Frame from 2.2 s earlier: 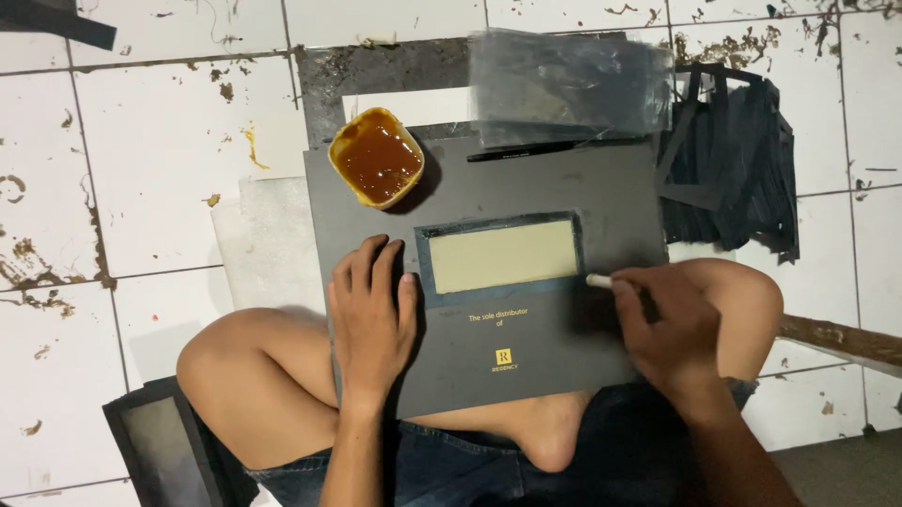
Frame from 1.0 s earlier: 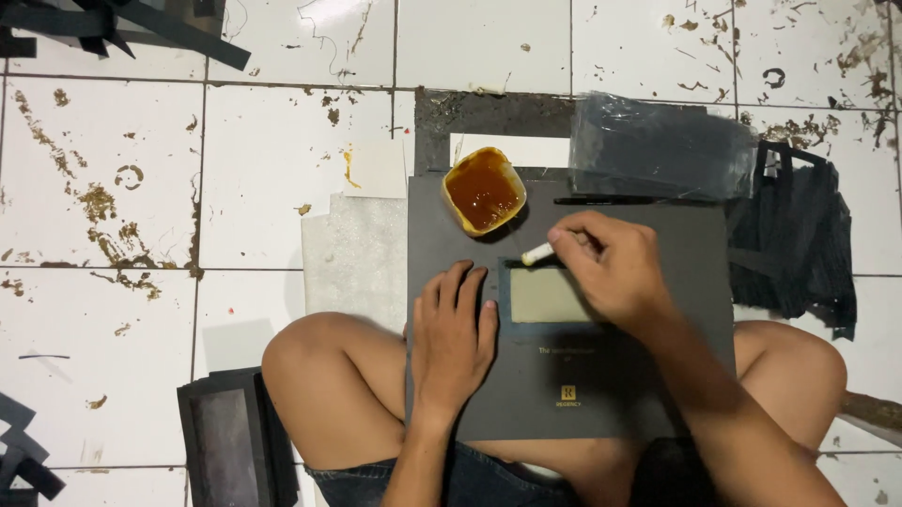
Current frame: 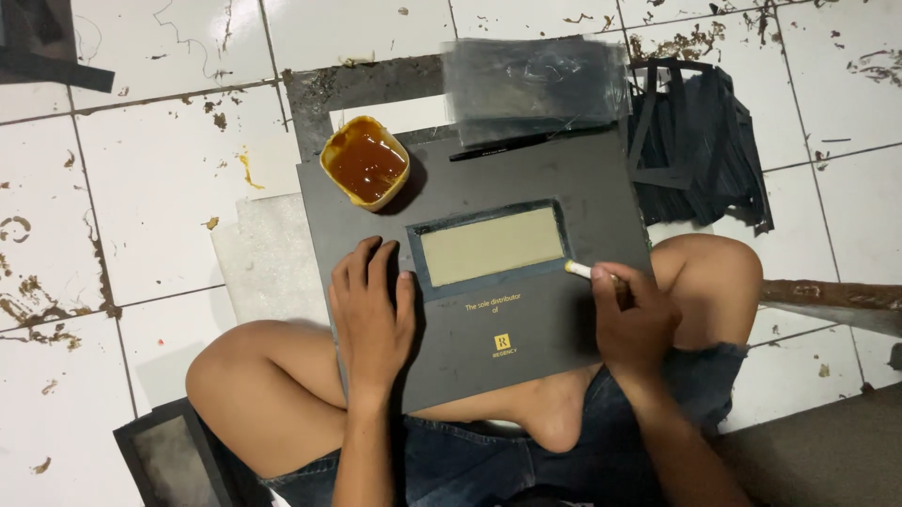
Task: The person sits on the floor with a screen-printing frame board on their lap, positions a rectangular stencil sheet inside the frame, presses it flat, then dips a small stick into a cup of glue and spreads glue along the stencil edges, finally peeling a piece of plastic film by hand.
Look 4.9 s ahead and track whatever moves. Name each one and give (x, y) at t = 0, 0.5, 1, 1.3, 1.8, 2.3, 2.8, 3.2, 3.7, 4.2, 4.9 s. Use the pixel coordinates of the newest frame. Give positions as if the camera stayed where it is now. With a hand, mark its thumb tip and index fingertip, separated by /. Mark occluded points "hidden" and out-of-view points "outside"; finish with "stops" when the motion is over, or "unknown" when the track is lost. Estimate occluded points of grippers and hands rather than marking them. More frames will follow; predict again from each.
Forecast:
small white glue stick: (586, 272) (562, 271) (472, 298) (493, 294) (589, 265) (583, 266) (587, 250) (590, 266) (559, 278) (494, 289) (487, 294)
right hand: (598, 270)/(606, 262) (565, 270)/(569, 273) (469, 300)/(470, 297) (492, 295)/(496, 291) (589, 266)/(592, 266) (579, 277)/(581, 271) (591, 255)/(589, 243) (592, 271)/(592, 263) (559, 279)/(562, 277) (491, 293)/(490, 284) (486, 299)/(486, 292)

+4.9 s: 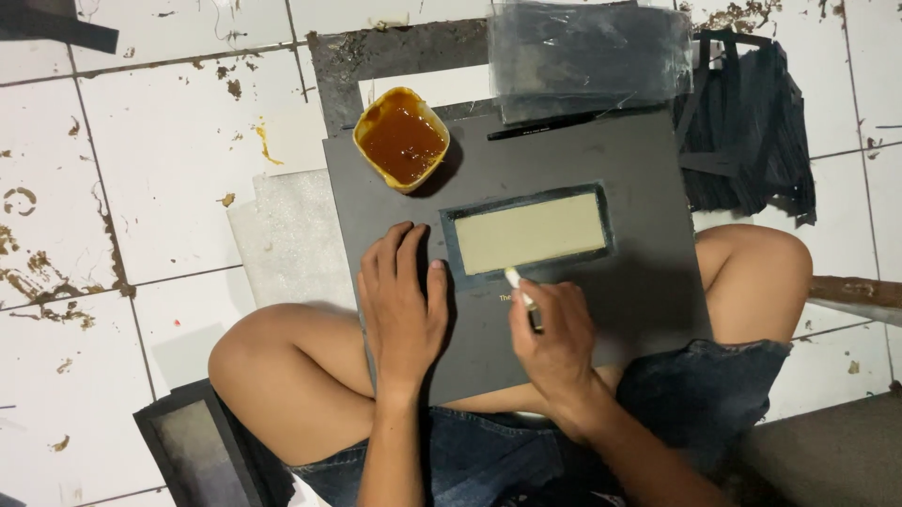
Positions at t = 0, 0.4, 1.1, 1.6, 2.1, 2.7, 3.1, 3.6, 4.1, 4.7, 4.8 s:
small white glue stick: (520, 286) (576, 271) (520, 265) (411, 129) (456, 180) (467, 207) (468, 228) (476, 279) (473, 285) (466, 293) (464, 291)
left hand: (438, 260)/(427, 227) (438, 260)/(428, 226) (422, 260)/(423, 225) (426, 261)/(413, 223) stops
right hand: (518, 290)/(519, 284) (574, 274)/(577, 274) (519, 272)/(527, 258) (409, 133)/(413, 123) (452, 178)/(452, 174) (476, 209)/(470, 202) (474, 226)/(469, 224) (481, 278)/(477, 275) (477, 294)/(473, 291) (468, 298)/(466, 293) (465, 298)/(463, 291)

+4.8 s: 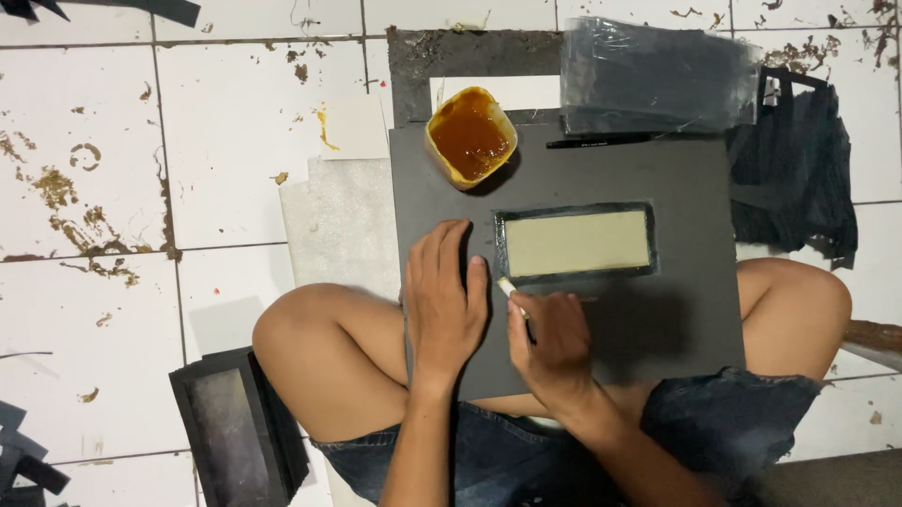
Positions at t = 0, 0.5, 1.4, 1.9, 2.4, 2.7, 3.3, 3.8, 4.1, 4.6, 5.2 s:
small white glue stick: (512, 293) (506, 227) (533, 282) (541, 292) (525, 251) (528, 292) (600, 290) (720, 286) (680, 259) (527, 175) (532, 179)
right hand: (511, 299)/(511, 293) (510, 231)/(509, 230) (534, 286)/(536, 285) (529, 290)/(530, 285) (515, 249)/(511, 247) (523, 289)/(518, 289) (578, 291)/(576, 285) (690, 281)/(696, 278) (648, 266)/(664, 260) (520, 193)/(517, 178) (516, 190)/(522, 176)

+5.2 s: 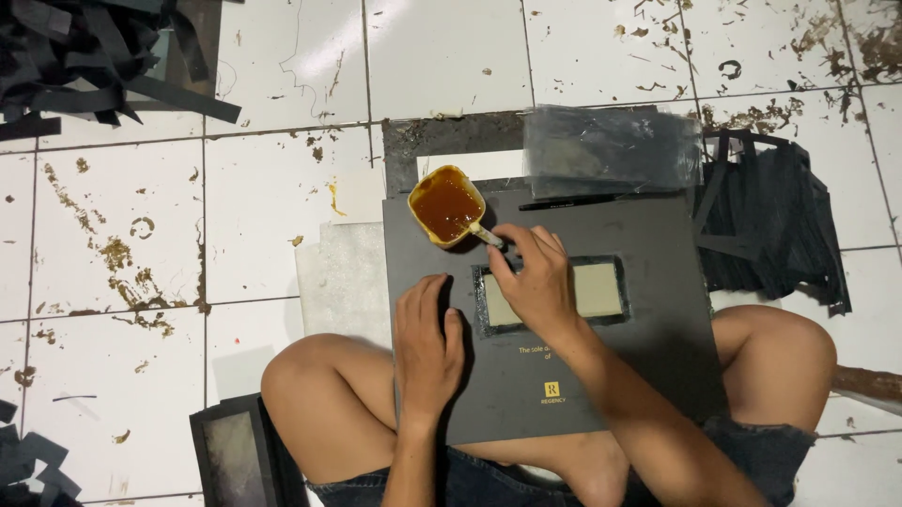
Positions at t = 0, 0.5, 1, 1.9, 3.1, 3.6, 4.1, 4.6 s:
clear plastic film sheet: hidden hidden (613, 152) (715, 98) (578, 470) (578, 504) outside outside
clear plastic film sheet: hidden hidden hidden (726, 99) (596, 483) outside outside (611, 485)
left hand: (450, 309)/(449, 275) (455, 308)/(444, 276) (456, 312)/(444, 279) (425, 342)/(429, 320) (544, 463)/(547, 447) (565, 492)/(575, 456) (585, 493)/(592, 456) outside
right hand: (493, 246)/(495, 234) (566, 204)/(566, 196) (579, 183)/(582, 149) (747, 123)/(729, 118) (619, 477)/(588, 433) outside/(576, 469) outside/(570, 506) (612, 478)/(590, 463)

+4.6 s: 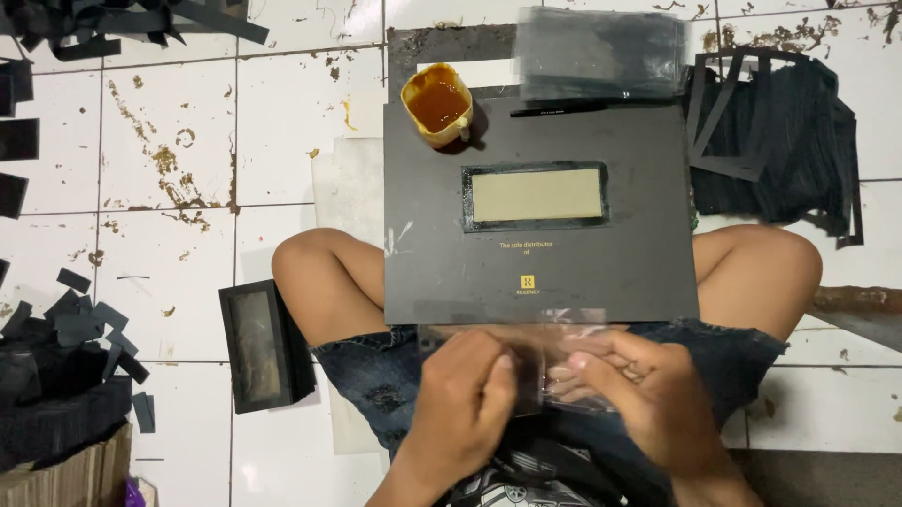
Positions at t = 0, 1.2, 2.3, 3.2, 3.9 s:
clear plastic film sheet: (486, 366) (456, 324) (496, 314) (508, 348) (520, 355)
clear plastic film sheet: (572, 361) (617, 59) (607, 59) stops
left hand: (505, 366)/(506, 380) (379, 300)/(405, 326) (407, 306)/(403, 277) (470, 320)/(468, 325) (498, 336)/(494, 340)
right hand: (583, 367)/(566, 357) (704, 67)/(696, 63) (618, 309)/(590, 290) (560, 355)/(547, 364) (558, 367)/(544, 365)

